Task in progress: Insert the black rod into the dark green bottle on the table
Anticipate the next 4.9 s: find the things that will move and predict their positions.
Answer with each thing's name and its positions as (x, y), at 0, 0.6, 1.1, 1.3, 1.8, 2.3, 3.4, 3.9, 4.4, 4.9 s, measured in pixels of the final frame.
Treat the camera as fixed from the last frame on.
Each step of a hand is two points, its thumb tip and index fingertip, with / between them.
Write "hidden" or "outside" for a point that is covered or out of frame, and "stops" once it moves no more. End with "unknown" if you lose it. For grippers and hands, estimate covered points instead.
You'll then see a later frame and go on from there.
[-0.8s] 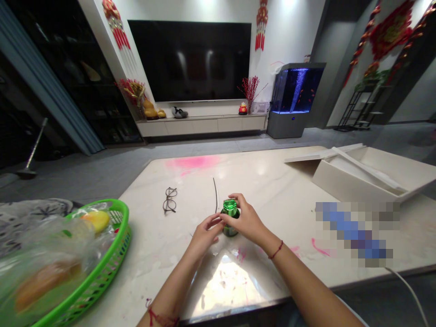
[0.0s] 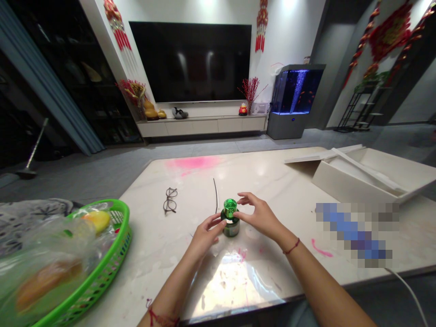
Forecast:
right hand: (235, 214)/(237, 195) (233, 217)/(231, 197) (225, 216)/(225, 199) (224, 215)/(224, 199) (225, 211)/(235, 197) (223, 205)/(236, 205) (231, 211)/(231, 205) (231, 210)/(228, 201) (224, 211)/(236, 205) (228, 212)/(234, 209)

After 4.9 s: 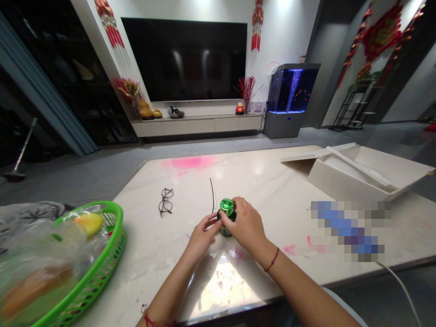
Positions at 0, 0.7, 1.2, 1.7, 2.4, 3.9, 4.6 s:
right hand: (224, 212)/(230, 209) (226, 214)/(226, 200) (225, 214)/(225, 195) (224, 214)/(228, 201) (227, 214)/(225, 190) (228, 214)/(225, 191) (225, 215)/(225, 197)

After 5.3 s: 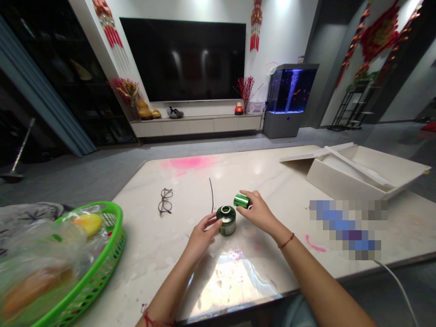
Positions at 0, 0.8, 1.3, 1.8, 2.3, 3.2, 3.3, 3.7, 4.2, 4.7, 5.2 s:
shiny green bottle cap: (241, 201) (243, 207) (242, 212) (242, 218) (242, 220) (238, 221) stops
thin black rod: (212, 195) (212, 195) (212, 195) (212, 195) (212, 195) (212, 195) (212, 195) (210, 207) (206, 216) (206, 217) (205, 224)
left hand: (222, 219)/(218, 213) (223, 219)/(218, 213) (222, 219)/(218, 213) (222, 219)/(218, 214) (216, 225)/(219, 213) (217, 228)/(214, 215) (216, 229)/(214, 217) (202, 242)/(211, 229) (208, 233)/(211, 228) (198, 238)/(208, 226) (199, 240)/(208, 232)
right hand: (239, 207)/(238, 192) (241, 214)/(237, 201) (240, 221)/(238, 209) (243, 227)/(240, 216) (239, 232)/(236, 212) (227, 231)/(226, 206) stops

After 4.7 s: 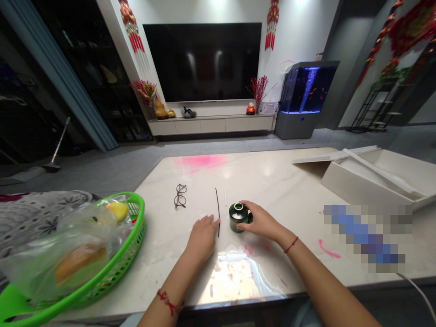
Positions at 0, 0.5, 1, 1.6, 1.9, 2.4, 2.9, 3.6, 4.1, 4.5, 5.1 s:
thin black rod: (219, 212) (218, 218) (218, 203) (218, 203) (218, 203) (218, 203) (218, 203) (217, 210) (215, 217) (214, 219) (211, 220)
short white stick: (225, 195) (225, 195) (225, 195) (225, 200) (225, 201) (223, 202) (223, 204) (223, 214) (219, 219) stops
left hand: (211, 231)/(220, 220) (212, 232)/(220, 226) (230, 219)/(232, 208) (226, 222)/(230, 213) (225, 221)/(230, 210) (224, 220)/(230, 211) (224, 222)/(227, 216) (226, 227)/(223, 233) (220, 232)/(220, 236) (212, 226)/(209, 229) (206, 229)/(207, 229)

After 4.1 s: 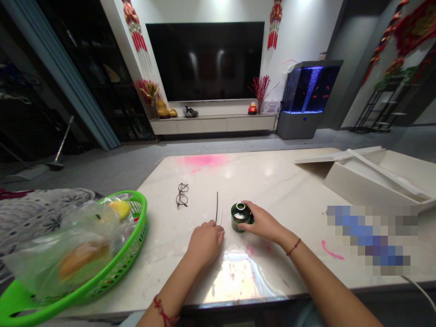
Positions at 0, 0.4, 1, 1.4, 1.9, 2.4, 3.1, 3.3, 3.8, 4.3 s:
thin black rod: (217, 216) (216, 219) (213, 219) (207, 222) (205, 219) (202, 211) (204, 219) (204, 222) (204, 231) (210, 219)
left hand: (222, 231)/(222, 235) (214, 225)/(210, 228) (208, 229)/(209, 228) (199, 231)/(201, 229) (200, 228)/(201, 229) (198, 222)/(196, 226) unknown

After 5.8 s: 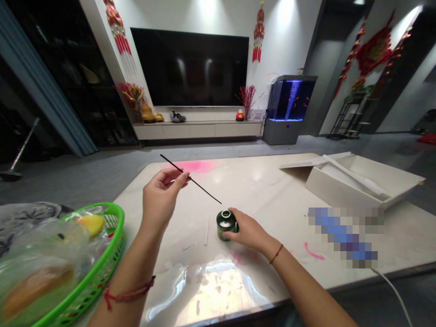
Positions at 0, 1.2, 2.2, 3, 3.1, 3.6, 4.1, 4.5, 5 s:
thin black rod: (191, 179) (208, 201) (211, 205) stops
short white stick: (207, 231) (207, 231) (207, 231) (208, 224) (208, 224) (210, 223) (211, 222) (212, 221) (182, 201)
left hand: (191, 175)/(185, 172) (211, 202)/(208, 200) (216, 209)/(215, 207) (211, 230)/(202, 229) (211, 230)/(202, 230) (206, 228)/(205, 229) (211, 226)/(208, 227) (210, 219)/(209, 220) (177, 187)/(174, 189)

